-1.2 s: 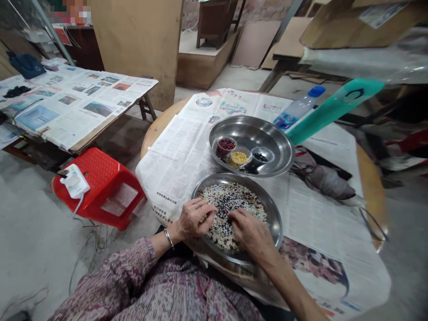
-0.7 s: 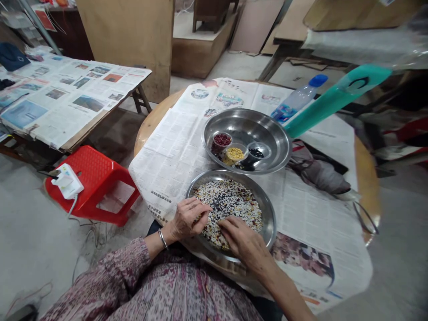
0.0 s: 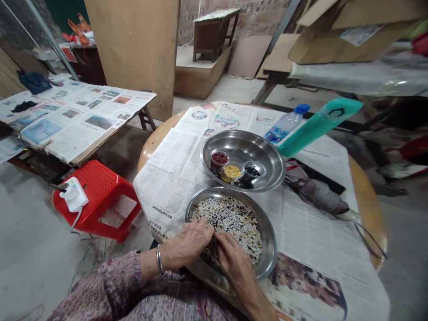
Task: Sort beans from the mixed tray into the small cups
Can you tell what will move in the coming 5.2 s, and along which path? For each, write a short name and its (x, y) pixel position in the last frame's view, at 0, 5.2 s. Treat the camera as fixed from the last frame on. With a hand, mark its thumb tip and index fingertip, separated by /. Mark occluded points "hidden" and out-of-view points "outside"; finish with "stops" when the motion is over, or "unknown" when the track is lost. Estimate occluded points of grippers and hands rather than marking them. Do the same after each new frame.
left hand: (204, 239)/(211, 235) (215, 236)/(216, 232)
right hand: (221, 246)/(212, 236) (249, 248)/(249, 234)

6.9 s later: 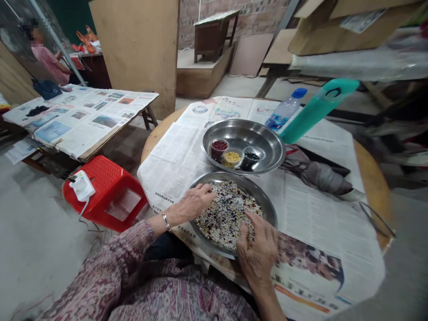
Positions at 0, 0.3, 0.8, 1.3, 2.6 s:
left hand: (209, 199)/(214, 200) (204, 210)/(202, 213) (202, 210)/(199, 212) (204, 212)/(199, 215) (207, 219)/(200, 218)
right hand: (243, 223)/(244, 212) (227, 207)/(236, 198) (215, 210)/(212, 205) (217, 225)/(208, 222) (225, 157)/(228, 159)

